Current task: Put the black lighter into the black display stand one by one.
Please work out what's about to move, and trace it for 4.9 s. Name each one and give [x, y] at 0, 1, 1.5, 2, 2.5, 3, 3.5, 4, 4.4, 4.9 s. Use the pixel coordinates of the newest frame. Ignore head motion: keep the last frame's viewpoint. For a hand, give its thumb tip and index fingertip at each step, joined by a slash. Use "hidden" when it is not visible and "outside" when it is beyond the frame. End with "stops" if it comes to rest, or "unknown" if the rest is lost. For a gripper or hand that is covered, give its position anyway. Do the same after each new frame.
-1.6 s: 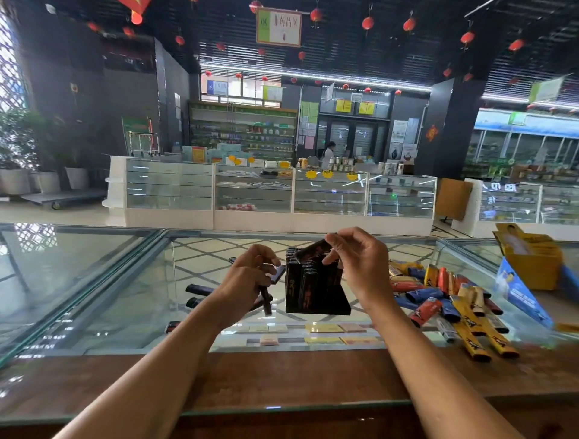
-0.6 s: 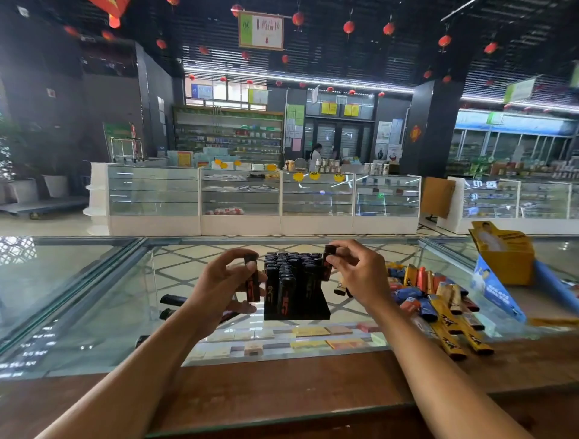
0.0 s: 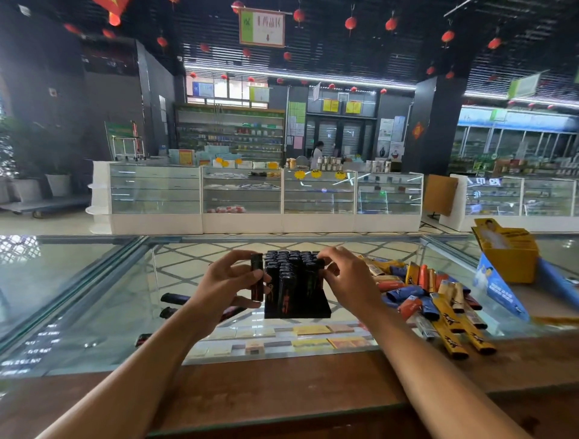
black lighter: [257, 277] [275, 264] [328, 243] [330, 266] [321, 274] hidden hidden hidden hidden hidden
left hand: [261, 273]/[261, 260] [266, 281]/[275, 268] [280, 279]/[278, 256] [297, 311]/[291, 253] [290, 311]/[288, 254] [290, 312]/[288, 251] [195, 356]/[199, 293] [207, 316]/[204, 295] [227, 299]/[218, 277] [243, 311]/[233, 293]
right hand: [316, 270]/[318, 259] [288, 255]/[282, 237] [332, 232]/[339, 226] [325, 263]/[330, 248] [321, 266]/[321, 252] [320, 266]/[319, 256] [275, 303]/[290, 253] [264, 296]/[280, 254] [267, 292]/[280, 257] [269, 293]/[280, 259]

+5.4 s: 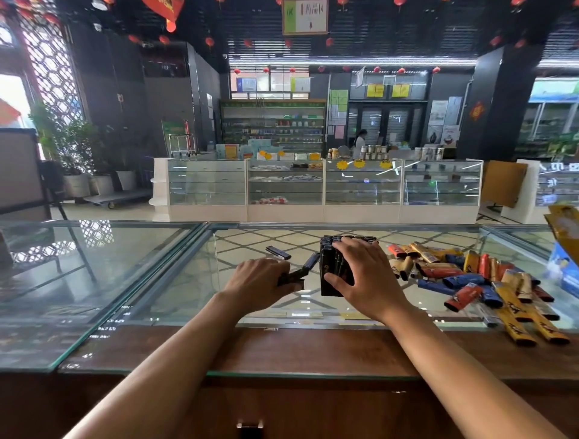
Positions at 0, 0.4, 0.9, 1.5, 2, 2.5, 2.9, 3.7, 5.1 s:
black lighter: [294, 275] [309, 270] [393, 238] [379, 258] [376, 259] hidden hidden hidden hidden
black lighter: [297, 271] [306, 267] [318, 262] [311, 241] [324, 238] [341, 254] [377, 228] [377, 246] hidden
black lighter: hidden hidden hidden hidden hidden hidden [306, 271] [309, 277] [337, 259]
left hand: [301, 283]/[282, 278] [319, 275]/[297, 282] [315, 256]/[311, 269] [306, 246]/[310, 249] [317, 245]/[321, 246] [337, 251]/[339, 255] [319, 233]/[314, 259] [322, 243]/[320, 255] [322, 245]/[319, 250]
right hand: [328, 273]/[336, 242] [326, 264]/[321, 250] [405, 224]/[401, 220] [377, 250]/[376, 240] [372, 256]/[374, 245] [356, 246]/[353, 237] [386, 242]/[391, 240] [368, 251]/[374, 234] [364, 252]/[364, 241]

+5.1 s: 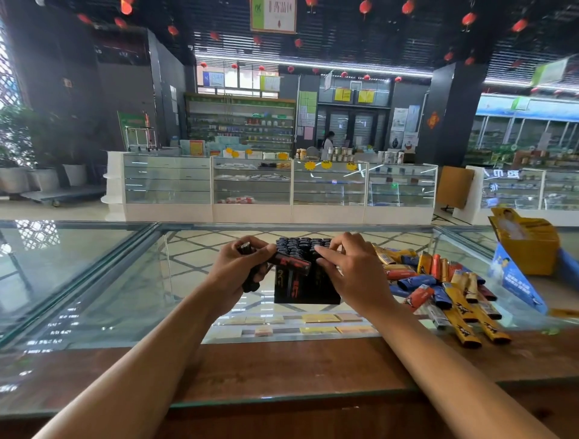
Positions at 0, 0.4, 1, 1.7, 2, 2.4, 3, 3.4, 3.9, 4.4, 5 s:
black lighter: [290, 263] [306, 264] [332, 242] [349, 242] [340, 251] [332, 263] [333, 263] hidden hidden hidden hidden
black lighter: [249, 272] [258, 264] [266, 262] [257, 266] [267, 258] [269, 250] [277, 250] [293, 259] [317, 245] [325, 231] [316, 220]
black lighter: hidden hidden hidden hidden [252, 271] [253, 265] [256, 272] [267, 262] [254, 269] [260, 243] [272, 261]
left hand: [274, 248]/[271, 254] [286, 249]/[277, 254] [272, 257]/[279, 248] [268, 247]/[272, 252] [267, 263]/[274, 252] [270, 256]/[273, 250] [277, 252]/[280, 255] [292, 261]/[290, 267] [265, 244]/[277, 251] [266, 243]/[275, 251] [304, 279]/[292, 239]
right hand: [319, 255]/[320, 244] [306, 266]/[307, 246] [331, 252]/[337, 250] [339, 252]/[357, 219] [334, 262]/[341, 230] [321, 269]/[327, 246] [331, 260]/[329, 247] [307, 263]/[305, 239] [321, 252]/[325, 238] [323, 240]/[328, 234] [313, 233]/[314, 216]

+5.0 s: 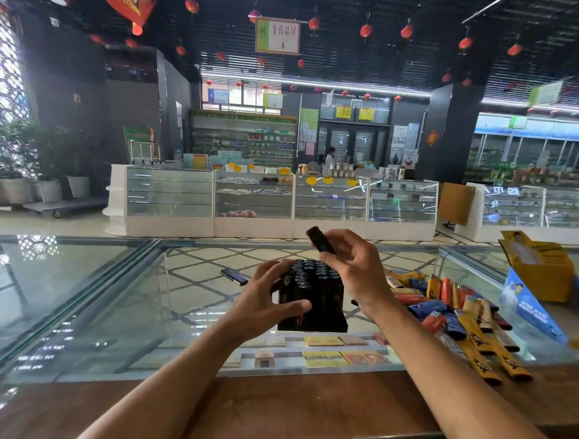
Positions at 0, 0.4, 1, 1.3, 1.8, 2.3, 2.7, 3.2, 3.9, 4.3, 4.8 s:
black lighter: [322, 243] [320, 250] [314, 258] [313, 265] hidden hidden hidden hidden hidden hidden hidden
black lighter: [276, 285] [276, 294] [277, 295] [278, 296] [278, 295] [271, 268] [291, 267] [317, 251] [338, 281] hidden hidden
left hand: [310, 306]/[296, 262] [303, 310]/[297, 262] [303, 309]/[296, 263] [303, 309]/[297, 263] [304, 309]/[297, 263] [267, 275]/[275, 267] [281, 278]/[280, 260] [296, 267]/[291, 249] [304, 328]/[298, 264] stops
right hand: [320, 256]/[321, 238] [313, 260]/[321, 236] [312, 263]/[316, 238] [313, 265]/[308, 256] [313, 264]/[306, 262] [322, 275]/[308, 258] [311, 262]/[306, 251] [322, 262]/[323, 255] [325, 293]/[328, 257] [324, 301]/[326, 264] [326, 299]/[329, 267]

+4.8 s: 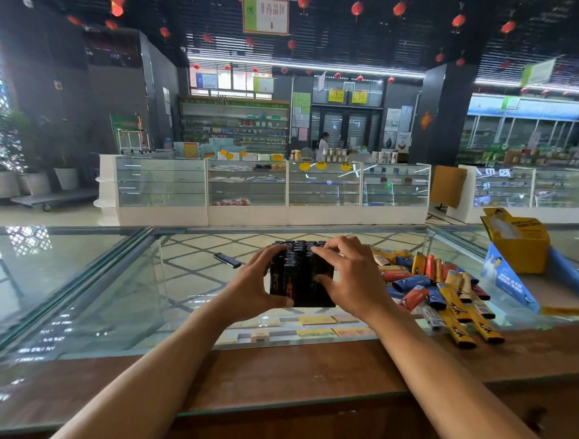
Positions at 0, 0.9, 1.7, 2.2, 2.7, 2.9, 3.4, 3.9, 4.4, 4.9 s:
black lighter: [261, 268] [261, 268] [261, 268] [253, 264] [249, 280] [250, 280] [279, 292] [305, 274] [310, 235] [302, 252]
black lighter: [228, 260] [228, 260] hidden hidden [242, 276] [240, 280] [252, 304] [249, 315] [261, 252] [257, 260]
left hand: [295, 304]/[289, 246] [294, 305]/[287, 247] [262, 271]/[250, 250] [258, 271]/[255, 268] [240, 286]/[243, 278] [241, 289]/[241, 284] [270, 298]/[268, 294] [272, 273]/[269, 287] [253, 241]/[273, 254] [263, 260]/[264, 262]
right hand: [315, 277]/[318, 246] [311, 282]/[314, 250] [306, 270]/[305, 238] [306, 271]/[304, 240] [303, 275]/[307, 240] [304, 273]/[307, 240] [295, 281]/[291, 270] [322, 259]/[323, 259] [315, 222]/[313, 204] [299, 252]/[296, 245]

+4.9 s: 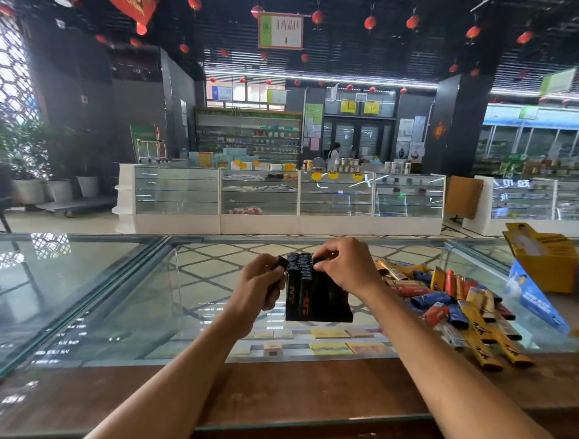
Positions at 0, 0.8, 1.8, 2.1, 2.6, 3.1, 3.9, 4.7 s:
black lighter display stand: [316, 293] [316, 293] [316, 293] [316, 293] [316, 293] [319, 295] [314, 276] [193, 243]
black lighter: [276, 273] [286, 269] [329, 258] [322, 266] hidden hidden hidden hidden
left hand: [280, 272]/[281, 274] [282, 279]/[293, 260] [317, 311]/[304, 252] [315, 320]/[302, 252] [312, 321]/[303, 260] [314, 323]/[297, 249] [299, 324]/[290, 257] [180, 287]/[177, 235]
right hand: [316, 265]/[313, 258] [315, 264]/[313, 264] [334, 253]/[336, 237] [319, 266]/[319, 246] [319, 275]/[315, 259] [336, 282]/[343, 248] [326, 318]/[343, 260] [195, 263]/[225, 237]

